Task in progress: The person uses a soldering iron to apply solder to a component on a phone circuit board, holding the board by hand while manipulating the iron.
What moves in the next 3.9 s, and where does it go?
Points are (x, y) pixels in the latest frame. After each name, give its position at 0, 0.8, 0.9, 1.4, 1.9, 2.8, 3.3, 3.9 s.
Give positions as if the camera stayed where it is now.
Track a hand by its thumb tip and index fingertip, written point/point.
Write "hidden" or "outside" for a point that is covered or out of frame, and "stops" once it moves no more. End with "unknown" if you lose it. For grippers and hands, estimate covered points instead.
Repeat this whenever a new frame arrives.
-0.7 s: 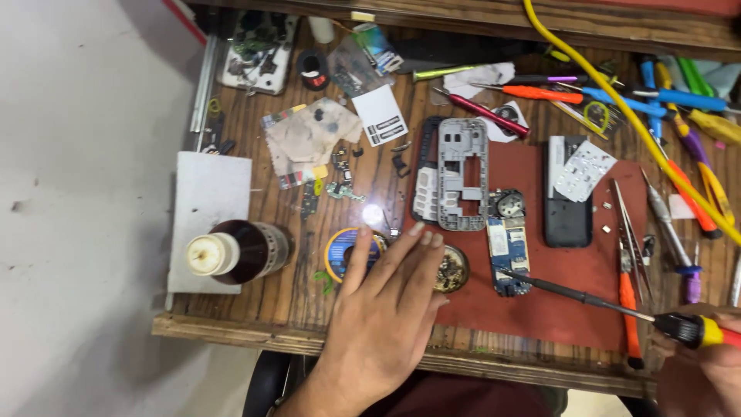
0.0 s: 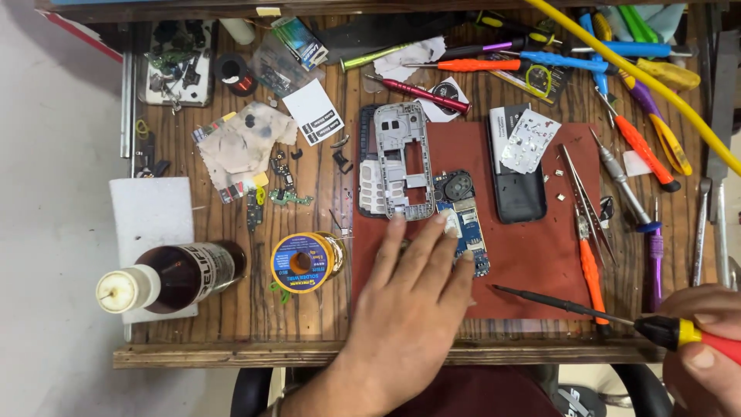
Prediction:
soldering iron with red and yellow handle: (652, 330) (652, 318) (658, 319) (666, 304) (656, 297) (652, 298) (670, 293) (658, 306)
grey phone frame stacked on keypad cover: (397, 161) (397, 161) (397, 161) (399, 166) (386, 156) (297, 133) stops
left hand: (462, 302)/(462, 257) (461, 289)/(469, 246) (459, 284)/(466, 237) (427, 269)/(438, 205) (402, 221)/(402, 182) (323, 178)/(267, 114) (434, 267)/(442, 186) (386, 263)/(404, 180)
right hand: (698, 356)/(699, 333) (683, 327)/(683, 329) (678, 319)/(679, 326) (686, 297)/(683, 298) (671, 293)/(667, 291) (663, 289)/(657, 284) (675, 298)/(669, 290) (684, 305)/(677, 294)

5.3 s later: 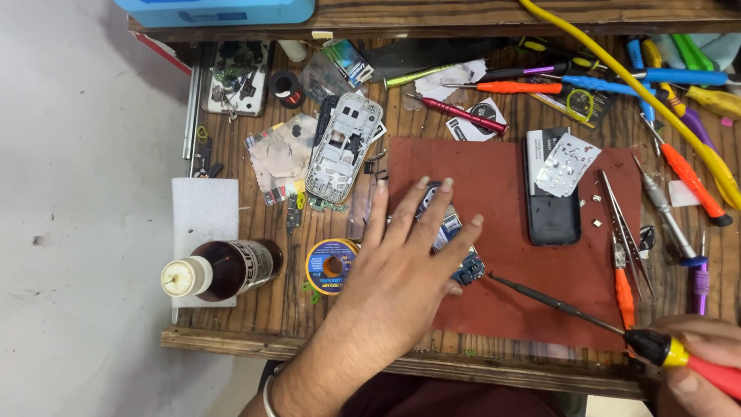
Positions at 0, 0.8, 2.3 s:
soldering iron with red and yellow handle: (643, 343) (642, 391) outside
blue phone circuit board: (449, 234) (441, 217) (440, 220)
left hand: (455, 291)/(475, 221) (434, 257)/(461, 214) (440, 251)/(460, 217)
right hand: (669, 371)/(685, 346) (681, 394)/(648, 369) (695, 416)/(662, 392)

